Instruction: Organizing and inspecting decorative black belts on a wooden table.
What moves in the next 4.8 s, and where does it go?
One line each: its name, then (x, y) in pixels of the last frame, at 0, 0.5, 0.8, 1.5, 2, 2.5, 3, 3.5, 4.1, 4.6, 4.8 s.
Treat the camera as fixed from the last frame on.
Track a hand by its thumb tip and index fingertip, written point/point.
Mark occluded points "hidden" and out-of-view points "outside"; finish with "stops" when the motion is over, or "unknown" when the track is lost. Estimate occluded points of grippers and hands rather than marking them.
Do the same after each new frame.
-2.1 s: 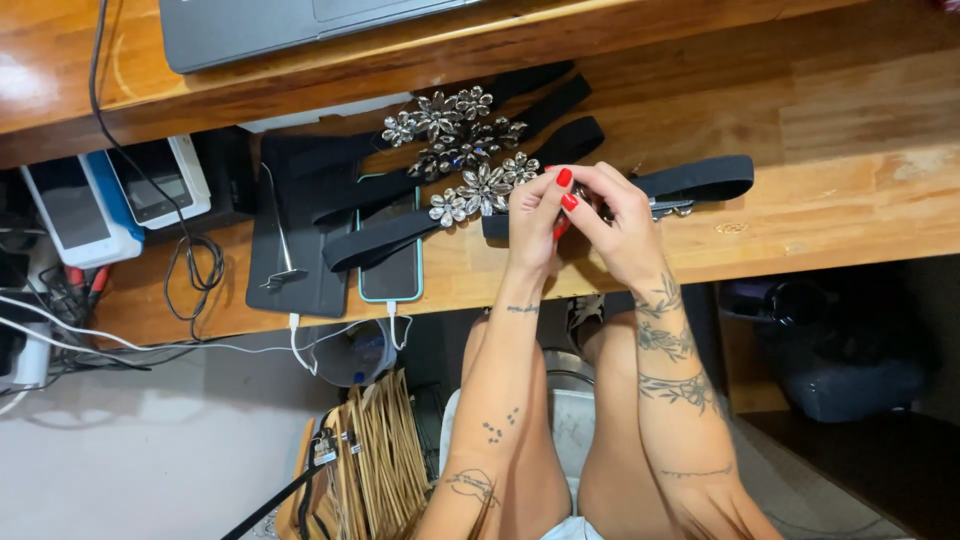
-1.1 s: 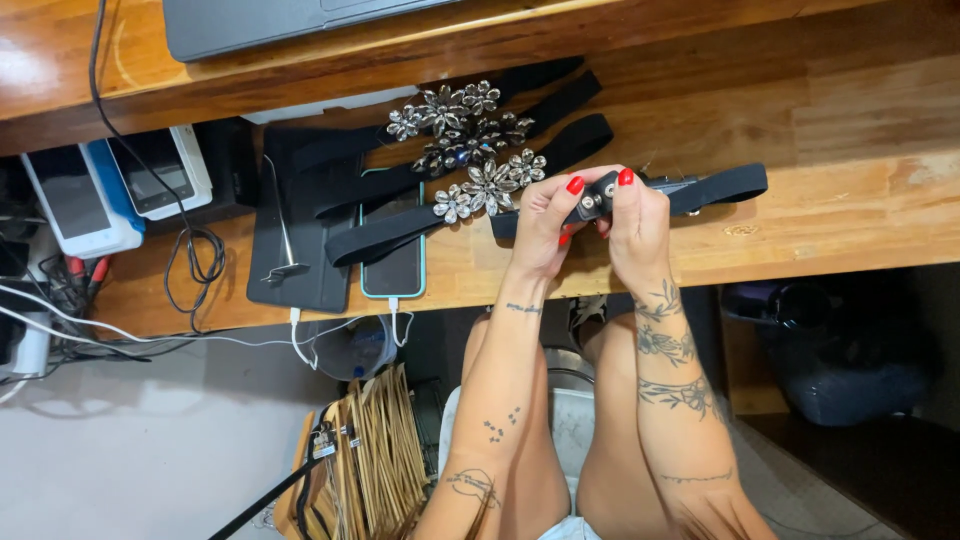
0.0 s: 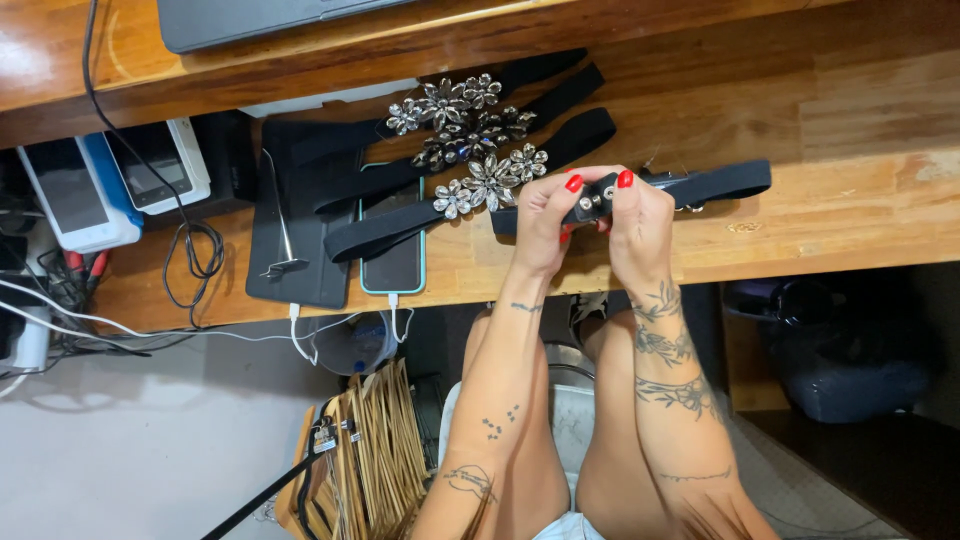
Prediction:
left hand: (584, 178)/(607, 173) (615, 184)/(611, 209) (622, 186)/(627, 214) (613, 180)/(624, 178) (603, 164)/(613, 157) (587, 167)/(608, 160) (614, 174)/(618, 164) (629, 188)/(634, 167) (606, 179)/(626, 169) (614, 183)/(617, 170) (615, 183)/(614, 175)
right hand: (623, 171)/(573, 172) (615, 174)/(604, 144) (638, 177)/(618, 156) (763, 146)/(743, 118) (637, 163)/(643, 145) (627, 173)/(613, 157) (628, 173)/(626, 139) (650, 166)/(655, 154) (635, 166)/(640, 154) (630, 169)/(638, 147) (629, 168)/(622, 163)

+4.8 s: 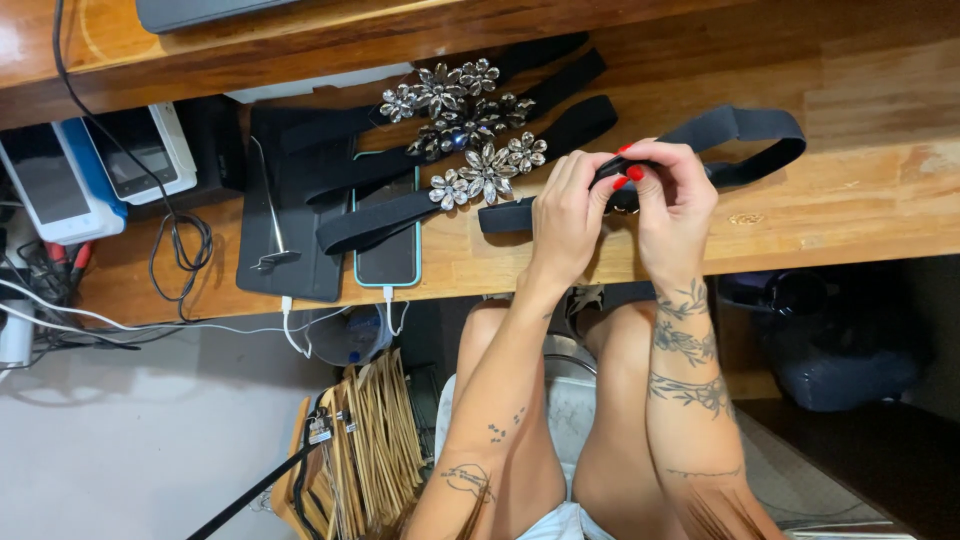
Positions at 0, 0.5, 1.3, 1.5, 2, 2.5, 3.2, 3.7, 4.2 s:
black belt with jeweled ornament: (630, 183) (624, 183) (665, 222) (662, 239) (718, 284) outside outside (845, 42) (845, 42)
left hand: (618, 173)/(616, 164) (617, 176)/(612, 170) (587, 264)/(528, 261) (472, 225)/(453, 259) (447, 201)/(416, 97) (593, 63)/(610, 33) unknown
right hand: (632, 157)/(626, 152) (655, 152)/(643, 123) (815, 146)/(799, 126) (814, 150)/(813, 120) (832, 163)/(814, 118) outside outside outside (746, 168)/(766, 135)

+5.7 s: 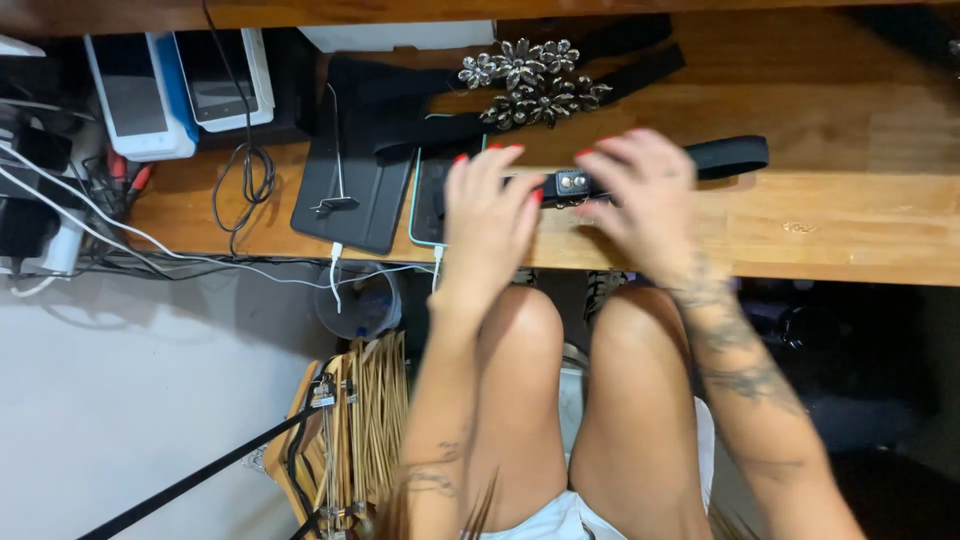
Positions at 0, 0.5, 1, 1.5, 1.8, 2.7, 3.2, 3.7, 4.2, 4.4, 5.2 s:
black belt with silver crystal flowers: (573, 186) (612, 171) (601, 168) (608, 165) (612, 163) (621, 165) (607, 160) stops
left hand: (531, 194)/(540, 183) (603, 117)/(596, 159) (558, 137)/(567, 165) (568, 140)/(576, 172) (581, 143)/(580, 181) (612, 147)/(608, 170) (572, 134)/(595, 150) (587, 139)/(601, 138) (608, 140)/(616, 129) (618, 148)/(614, 125) (588, 135)/(585, 114)
right hand: (601, 190)/(597, 159) (593, 169)/(599, 120) (558, 143)/(567, 122) (573, 150)/(577, 130) (593, 141)/(580, 135) (633, 113)/(633, 91) (588, 140)/(604, 98) (601, 133)/(603, 109) (631, 115)/(627, 100) (636, 111)/(634, 97) (611, 127)/(622, 102)

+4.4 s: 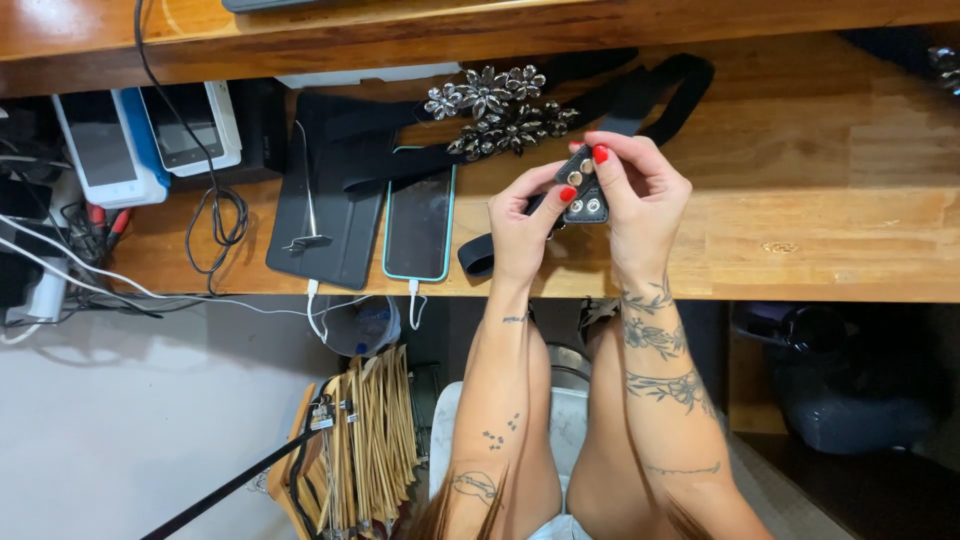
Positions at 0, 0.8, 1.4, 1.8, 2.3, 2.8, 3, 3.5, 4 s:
black belt with silver crystal flowers: (578, 192) (573, 192) (570, 195) (569, 195) (572, 191) (575, 191) (571, 193) (604, 213) (943, 256)
left hand: (579, 181)/(575, 157) (550, 167)/(547, 145) (565, 177)/(554, 149) (564, 174)/(555, 148) (568, 170)/(567, 158) (560, 174)/(563, 168) (558, 179)/(556, 175) (538, 336)/(492, 319) (596, 124)/(658, 82)
right hand: (593, 145)/(591, 131) (572, 160)/(581, 133) (571, 165)/(578, 143) (578, 155)/(575, 126) (586, 150)/(588, 114) (582, 157)/(589, 139) (597, 166)/(607, 107) (779, 143)/(763, 144) outside

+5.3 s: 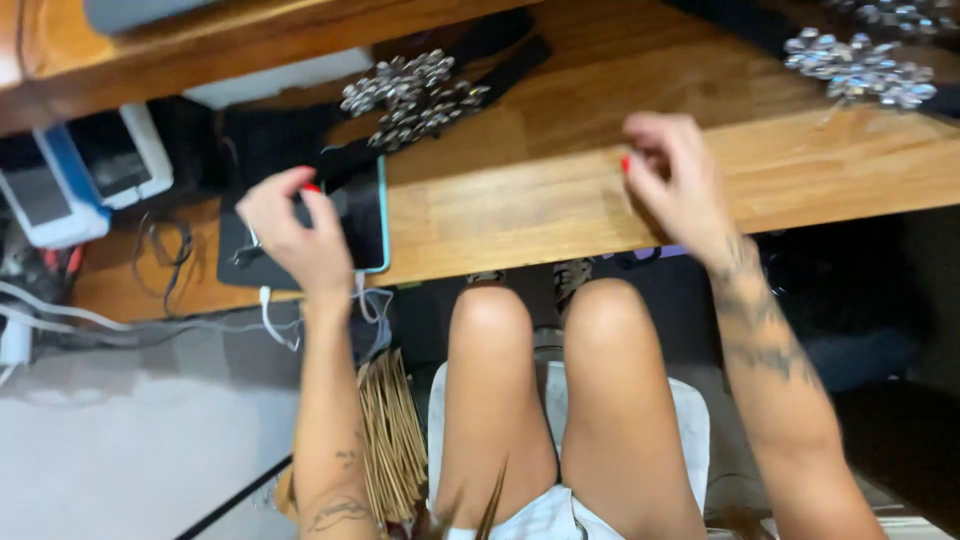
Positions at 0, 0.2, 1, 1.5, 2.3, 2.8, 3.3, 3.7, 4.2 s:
black belt with dark crystal flowers: (429, 116) (429, 116) (525, 171) (523, 177) (511, 167) stops
left hand: (314, 190)/(318, 174) (280, 182)/(262, 176) (352, 223)/(354, 233) (499, 190)/(490, 158) (418, 134)/(444, 155) (447, 135)/(473, 163) (437, 142)/(463, 169) (494, 160)/(483, 179) (472, 143)/(474, 142)
right hand: (634, 160)/(632, 125) (564, 53)/(574, 23) (692, 102)/(678, 102) (510, 197)/(497, 163) (446, 162)/(428, 126) (470, 134)/(461, 124) (495, 121)/(470, 137) (507, 116)/(496, 115) (532, 107)/(525, 94)

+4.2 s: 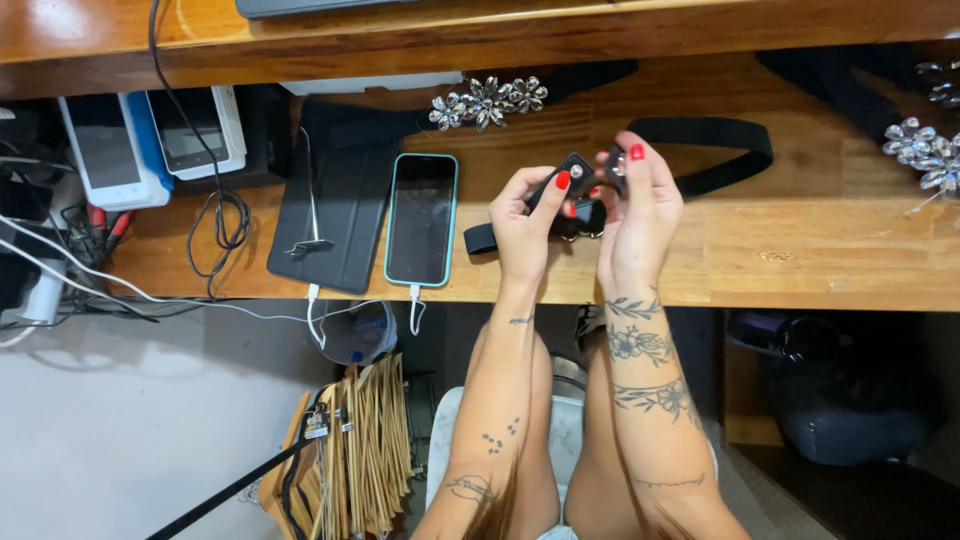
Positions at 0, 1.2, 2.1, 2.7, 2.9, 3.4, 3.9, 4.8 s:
black belt with dark crystal flowers: (597, 202) (595, 205) (598, 205) (602, 208) (615, 206) (634, 247) (881, 278) (953, 204)
left hand: (565, 176)/(565, 174) (583, 181)/(577, 167) (578, 187)/(586, 184) (582, 197)/(567, 201) (587, 222)/(553, 241) (490, 279)/(477, 276) (616, 134)/(685, 115) (771, 114)/(782, 114)
right hand: (636, 150)/(625, 136) (594, 158)/(590, 147) (592, 173)/(592, 168) (679, 171)/(709, 122) (698, 168)/(747, 123) (846, 175)/(861, 163) outside outside

